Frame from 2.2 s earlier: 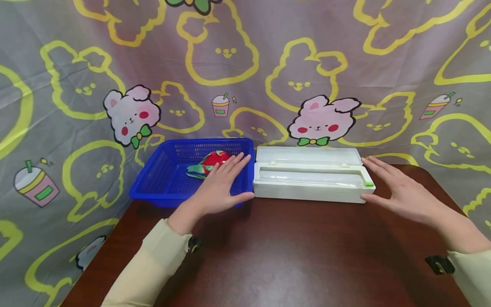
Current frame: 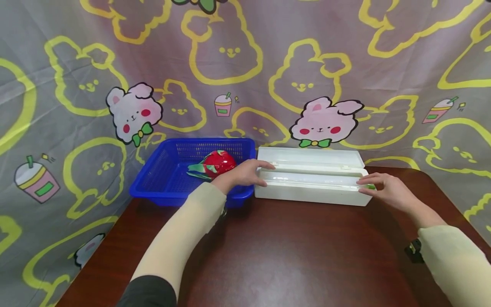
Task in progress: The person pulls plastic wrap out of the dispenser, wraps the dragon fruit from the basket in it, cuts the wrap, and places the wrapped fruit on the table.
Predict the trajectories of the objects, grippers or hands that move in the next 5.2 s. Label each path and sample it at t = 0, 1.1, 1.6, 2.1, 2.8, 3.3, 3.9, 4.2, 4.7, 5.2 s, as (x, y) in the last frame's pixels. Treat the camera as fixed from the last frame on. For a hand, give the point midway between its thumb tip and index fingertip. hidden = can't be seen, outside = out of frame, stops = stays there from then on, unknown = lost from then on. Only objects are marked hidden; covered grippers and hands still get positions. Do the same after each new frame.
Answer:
clear plastic wrap sheet: (312, 180) (312, 179) (313, 176) (314, 172) (316, 168) (318, 166) (320, 164) (321, 163) (322, 161) (324, 159)
left hand: (272, 177) (268, 177) (267, 172) (269, 166) (270, 160) (270, 157) (269, 152) (269, 148) (268, 145) (267, 141)
right hand: (359, 189) (362, 182) (361, 175) (361, 166) (366, 161) (372, 158) (381, 158) (382, 154) (387, 152) (392, 146)

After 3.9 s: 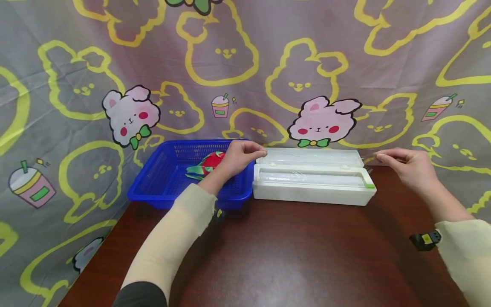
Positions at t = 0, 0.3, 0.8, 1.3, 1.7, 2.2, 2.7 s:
clear plastic wrap sheet: (318, 165) (318, 163) (319, 161) (321, 159) (323, 157) (325, 155) (329, 154)
left hand: (266, 152) (267, 149) (265, 146) (264, 141) (263, 139) (261, 135) (258, 134)
right hand: (379, 157) (380, 153) (385, 150) (391, 145) (398, 142) (411, 137) (424, 133)

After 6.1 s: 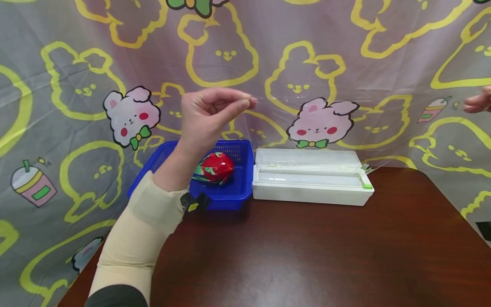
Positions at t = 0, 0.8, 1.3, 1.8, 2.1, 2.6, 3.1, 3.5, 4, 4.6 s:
clear plastic wrap sheet: (341, 130) (337, 168) (329, 201) (321, 233) (318, 239) (314, 245) (314, 250) stops
left hand: (247, 101) (248, 144) (255, 185) (261, 233) (261, 250) (261, 268) (261, 294) (258, 304) (254, 306) (252, 302)

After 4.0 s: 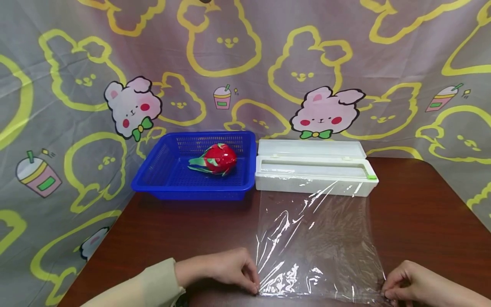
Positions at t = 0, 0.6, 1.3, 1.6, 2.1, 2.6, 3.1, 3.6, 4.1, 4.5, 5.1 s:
left hand: (256, 295) (255, 291) (252, 285) (248, 276) (247, 297) (239, 278) (233, 235) (229, 198) (222, 170) (218, 158) (219, 142)
right hand: (388, 300) (388, 301) (398, 293) (398, 290) (381, 277) (368, 270) (368, 277) stops

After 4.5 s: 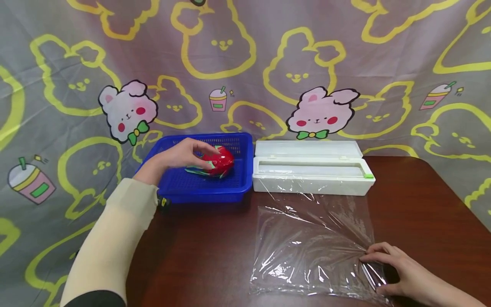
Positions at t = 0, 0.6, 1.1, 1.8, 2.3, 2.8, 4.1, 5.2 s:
red dragon fruit: (213, 161) (213, 161) (213, 161) (213, 161) (213, 163) (213, 164) (210, 155) (229, 137)
left hand: (215, 161) (215, 144) (220, 148) (220, 156) (219, 159) (220, 163) (217, 156) (237, 138)

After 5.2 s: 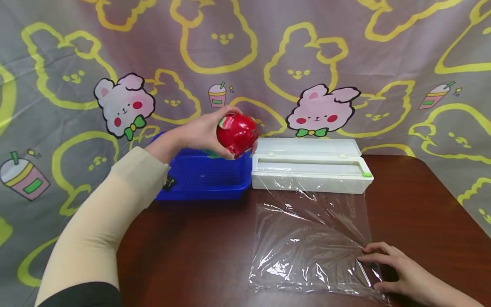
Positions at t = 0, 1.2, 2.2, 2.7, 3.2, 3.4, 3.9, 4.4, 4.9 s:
red dragon fruit: (232, 135) (303, 207) (310, 241) (310, 246) (312, 244) (313, 244) (316, 239) (318, 244) (317, 245)
left hand: (238, 135) (309, 211) (321, 245) (321, 250) (324, 246) (323, 244) (327, 237) (331, 242) (329, 242)

